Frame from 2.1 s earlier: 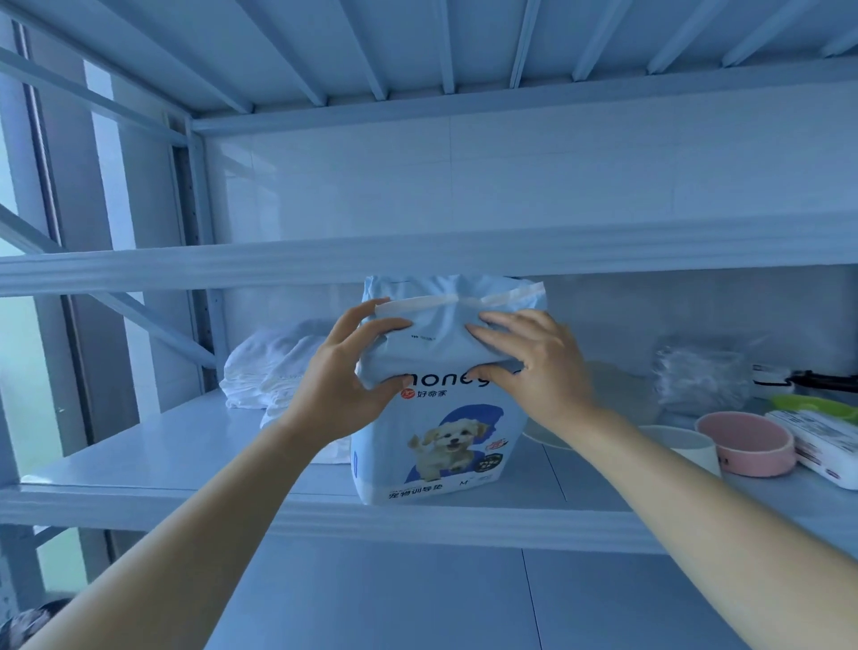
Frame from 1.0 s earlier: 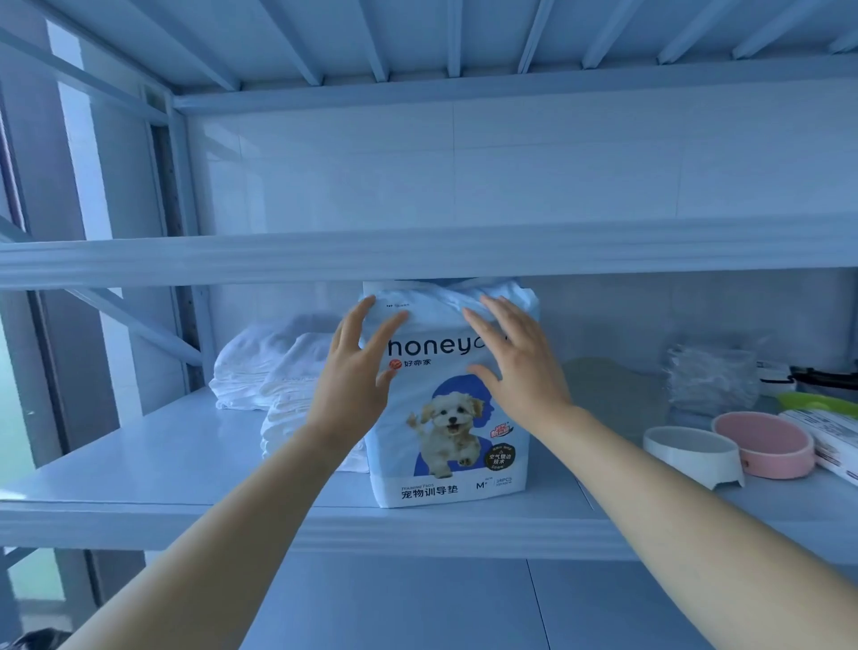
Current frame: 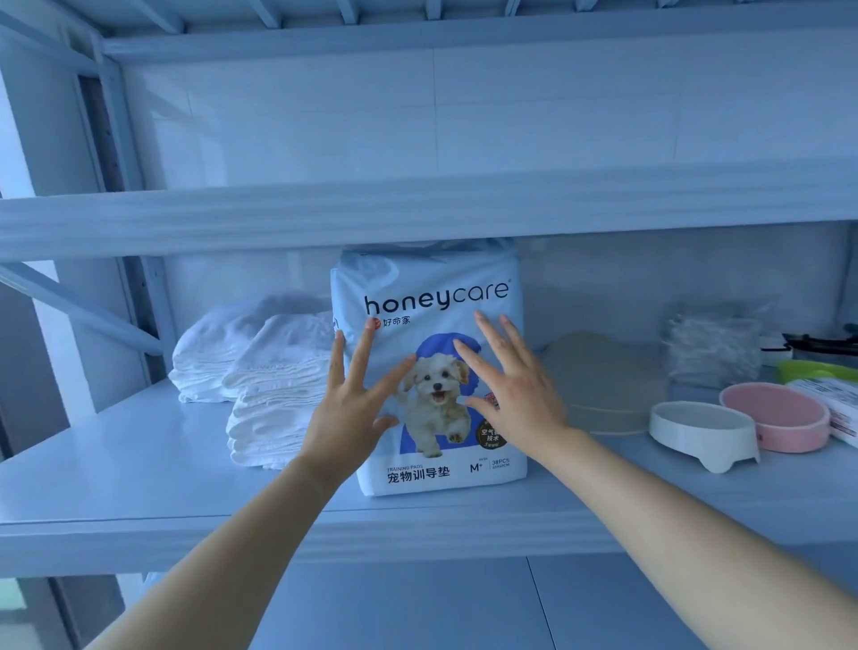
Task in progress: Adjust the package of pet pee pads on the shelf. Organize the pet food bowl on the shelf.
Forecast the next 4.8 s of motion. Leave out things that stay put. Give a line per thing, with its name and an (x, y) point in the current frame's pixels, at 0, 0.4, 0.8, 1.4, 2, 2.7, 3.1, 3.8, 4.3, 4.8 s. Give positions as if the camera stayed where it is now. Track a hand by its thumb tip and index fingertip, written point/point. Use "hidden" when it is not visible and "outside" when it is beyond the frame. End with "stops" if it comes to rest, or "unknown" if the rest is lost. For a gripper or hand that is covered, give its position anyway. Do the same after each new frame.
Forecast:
light blue honeycare pee pad package: (432, 371) (427, 367) (411, 363) stops
pale green silicone mat: (601, 366) (601, 366) (601, 366) (601, 366) (601, 366) (601, 366) (601, 366) (601, 366) (601, 366) (614, 354)
left hand: (393, 423)/(412, 353) (409, 426)/(427, 363) (494, 432)/(507, 380) (609, 421)/(618, 392) (613, 417)/(616, 406) (600, 428)/(609, 415) (582, 413)/(594, 396) (582, 410)/(574, 396) (620, 434)/(606, 412) (612, 381)/(593, 397)
right hand: (464, 401)/(458, 343) (467, 417)/(463, 366) (534, 416)/(532, 381) (663, 409)/(657, 388) (658, 394)/(648, 392) (638, 385)/(631, 386) (642, 383)/(635, 384) (613, 407)/(605, 401) (620, 412)/(608, 404) (612, 387)/(621, 398)

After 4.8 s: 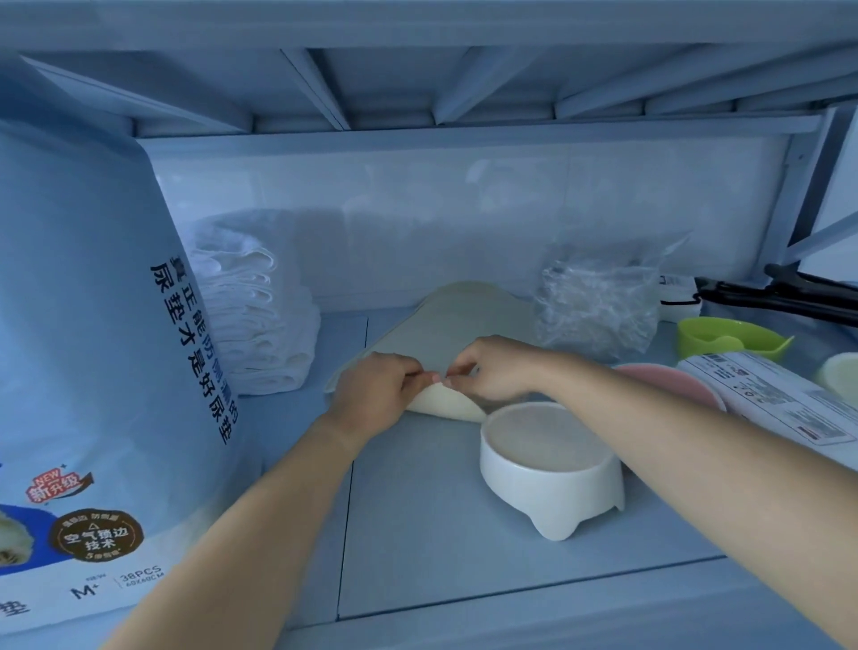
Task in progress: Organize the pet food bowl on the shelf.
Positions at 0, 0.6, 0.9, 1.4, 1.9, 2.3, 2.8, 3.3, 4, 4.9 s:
pale green silicone mat: (449, 326) (456, 332) (460, 339) (460, 342) (459, 341) (456, 343) (444, 351) (420, 363) (415, 364) (405, 361)
left hand: (436, 370)/(409, 396) (412, 358)/(399, 369) (399, 362)/(398, 368) (395, 358)/(379, 354) (395, 360)/(375, 341) (378, 357)/(373, 346) (345, 370)/(354, 359) (327, 398)/(330, 382) (398, 405)/(401, 393) (431, 399)/(414, 373)
right hand: (438, 378)/(456, 391) (443, 372)/(443, 363) (434, 395)/(432, 368) (449, 391)/(448, 363) (449, 392)/(447, 364) (450, 393)/(447, 365) (449, 397)/(449, 366) (447, 405)/(433, 374) (445, 409)/(435, 372) (444, 398)/(433, 363)

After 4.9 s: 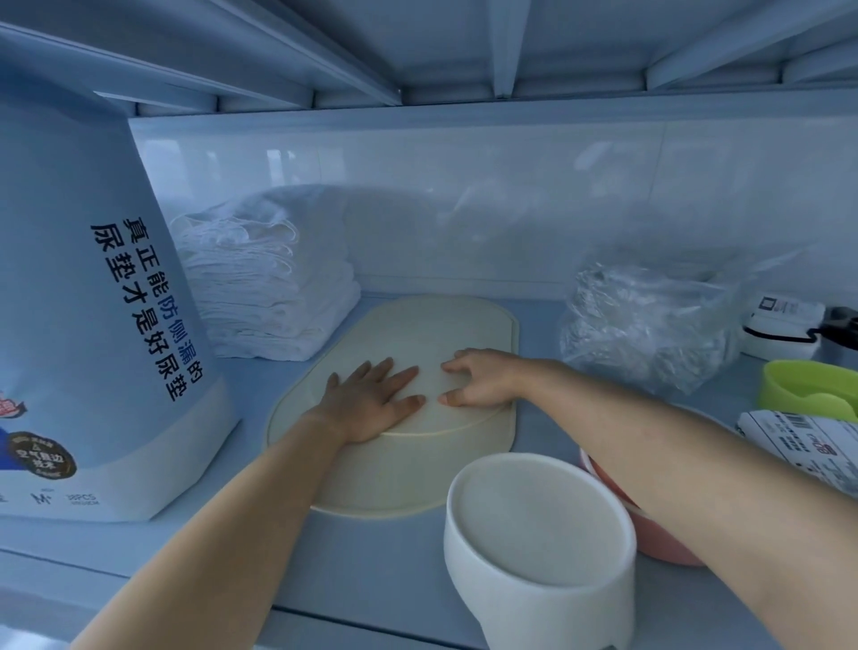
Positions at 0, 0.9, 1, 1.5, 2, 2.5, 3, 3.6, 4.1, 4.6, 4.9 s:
white cat-ear pet bowl: (540, 552) (540, 552) (540, 552) (540, 552) (540, 552) (548, 529) (547, 516) (522, 479) (493, 448) (492, 475) (493, 472)
left hand: (420, 397)/(415, 366) (426, 455)/(429, 400) (429, 452)/(430, 399) (435, 440)/(441, 401) (467, 505)/(506, 496) (457, 620)/(518, 544) (482, 566)/(515, 499) (470, 433)/(483, 398) (430, 399)/(468, 399) (461, 441)/(477, 418) (518, 468)/(534, 464)
right hand: (435, 399)/(440, 359) (458, 458)/(435, 389) (457, 457)/(435, 389) (473, 429)/(467, 370) (538, 474)/(526, 446) (584, 555)/(586, 533) (619, 579)/(620, 517) (584, 459)/(580, 409) (509, 528)/(504, 486) (511, 519)/(507, 509) (579, 520)/(569, 470)

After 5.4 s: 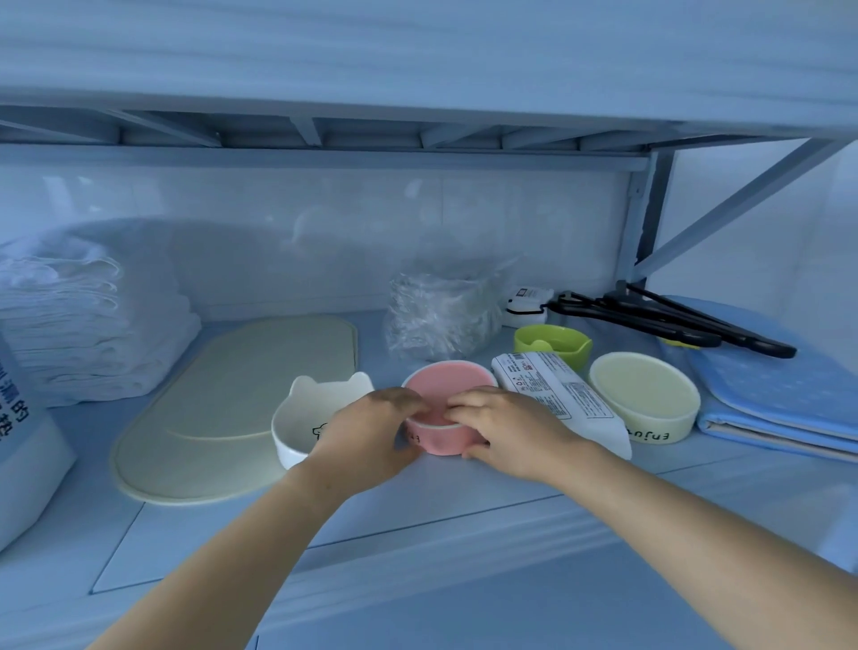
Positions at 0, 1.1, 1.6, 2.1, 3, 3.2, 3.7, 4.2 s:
white cat-ear pet bowl: (315, 418) (315, 418) (315, 418) (315, 418) (327, 415) (328, 418) (328, 424) (336, 429)
pink cat-ear pet bowl: (446, 406) (456, 401) (454, 376) (446, 376) (430, 403) (434, 411) stops
left hand: (425, 443)/(436, 409) (440, 437)/(443, 406) (453, 374)/(438, 349) (432, 357)/(431, 332) (375, 432)/(380, 412) (372, 435)/(375, 439) (365, 448)/(379, 420) (392, 425)/(396, 395)
right hand: (462, 449)/(439, 412) (471, 428)/(449, 406) (487, 391)/(470, 354) (457, 412)/(477, 410) (469, 423)/(459, 427) (468, 430)/(456, 434) (451, 450)/(446, 427) (440, 418)/(442, 378)

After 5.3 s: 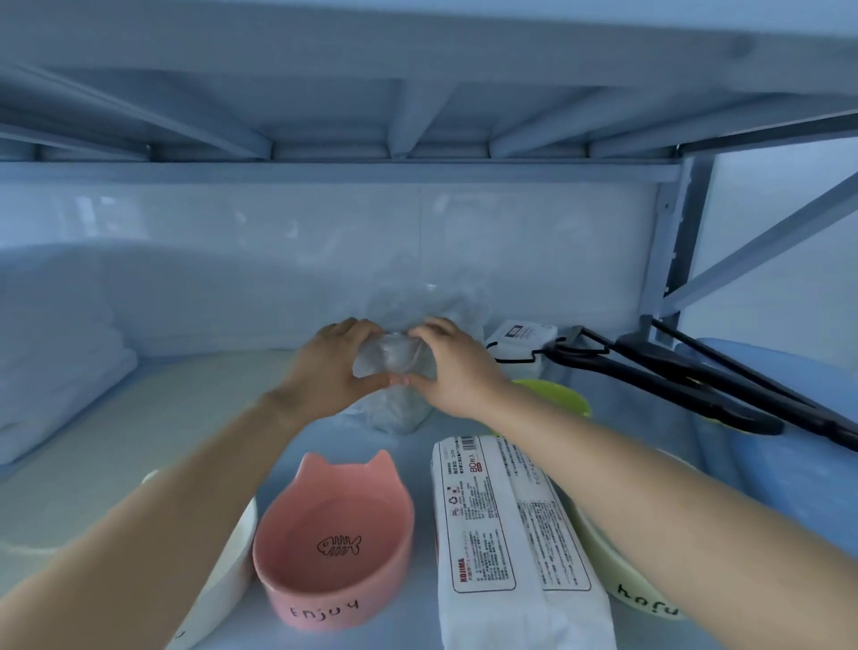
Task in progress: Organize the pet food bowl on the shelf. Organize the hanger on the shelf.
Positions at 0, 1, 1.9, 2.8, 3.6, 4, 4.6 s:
clear plastic bag of white items: (399, 369) (366, 362) (340, 367) stops
bunch of black hangers: (677, 377) (677, 377) (673, 357) (647, 375) (644, 373) (643, 374) (636, 374)
left hand: (397, 381)/(378, 341) (375, 392)/(377, 334) (493, 357)/(500, 346) (560, 376)/(567, 367) (574, 347)/(578, 335) (576, 363)/(583, 345) (557, 358)/(568, 340)
right hand: (404, 372)/(407, 329) (428, 392)/(423, 341) (551, 358)/(544, 351) (620, 362)/(625, 340) (655, 349)/(665, 354) (624, 374)/(655, 366) (624, 377)/(646, 367)

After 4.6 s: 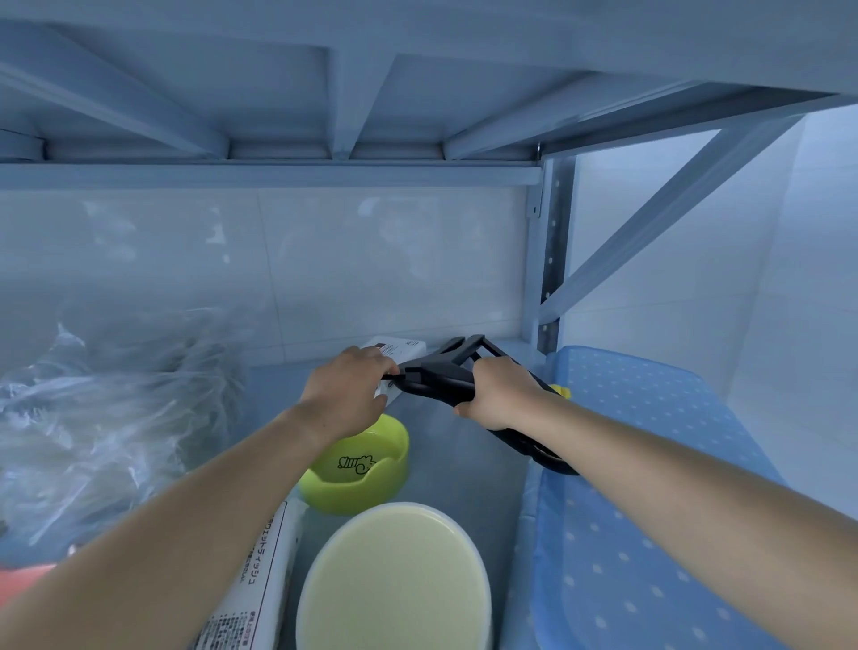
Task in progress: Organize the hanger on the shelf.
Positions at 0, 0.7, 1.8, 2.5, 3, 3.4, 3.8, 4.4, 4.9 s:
bunch of black hangers: (483, 395) (481, 391) (488, 366) (514, 369) (509, 367) (512, 364) (522, 377) (528, 381) (517, 389)
small white wipes pack: (394, 357) (394, 357) (380, 372) (380, 370) (357, 376) (348, 378) (341, 376) (340, 376) (331, 373)
left hand: (383, 387)/(400, 364) (390, 370)/(389, 379) (365, 393)/(338, 365) (377, 395)/(341, 366) (358, 400)/(318, 370) (342, 380)/(316, 349) (359, 391)/(329, 369) (363, 378)/(340, 358) (444, 399)/(453, 370)
right hand: (455, 405)/(478, 392) (458, 398)/(484, 396) (470, 375)/(494, 374) (490, 381)/(517, 379) (470, 380)/(497, 372) (437, 371)/(459, 359) (448, 371)/(456, 352) (463, 382)/(469, 382) (521, 386)/(529, 389)

